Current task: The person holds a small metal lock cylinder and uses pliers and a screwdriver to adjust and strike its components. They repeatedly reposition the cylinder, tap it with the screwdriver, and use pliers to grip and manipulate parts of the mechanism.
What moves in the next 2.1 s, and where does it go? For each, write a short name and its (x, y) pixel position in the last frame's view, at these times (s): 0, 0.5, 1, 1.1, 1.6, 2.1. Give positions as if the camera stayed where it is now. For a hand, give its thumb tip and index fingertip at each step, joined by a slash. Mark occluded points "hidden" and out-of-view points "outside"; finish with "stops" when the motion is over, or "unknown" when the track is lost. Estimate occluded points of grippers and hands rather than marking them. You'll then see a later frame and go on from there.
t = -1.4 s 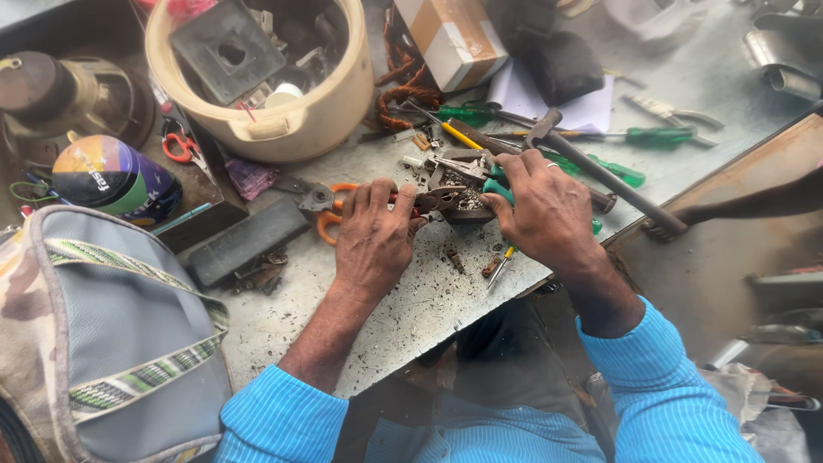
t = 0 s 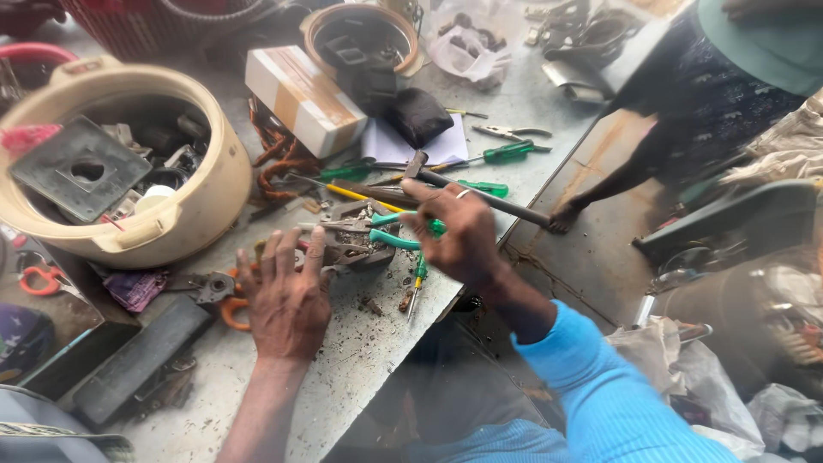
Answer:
left hand: (325, 270)/(318, 229) (348, 281)/(318, 242) (373, 309)/(322, 247) (392, 327)/(337, 259) (478, 432)/(501, 399) outside

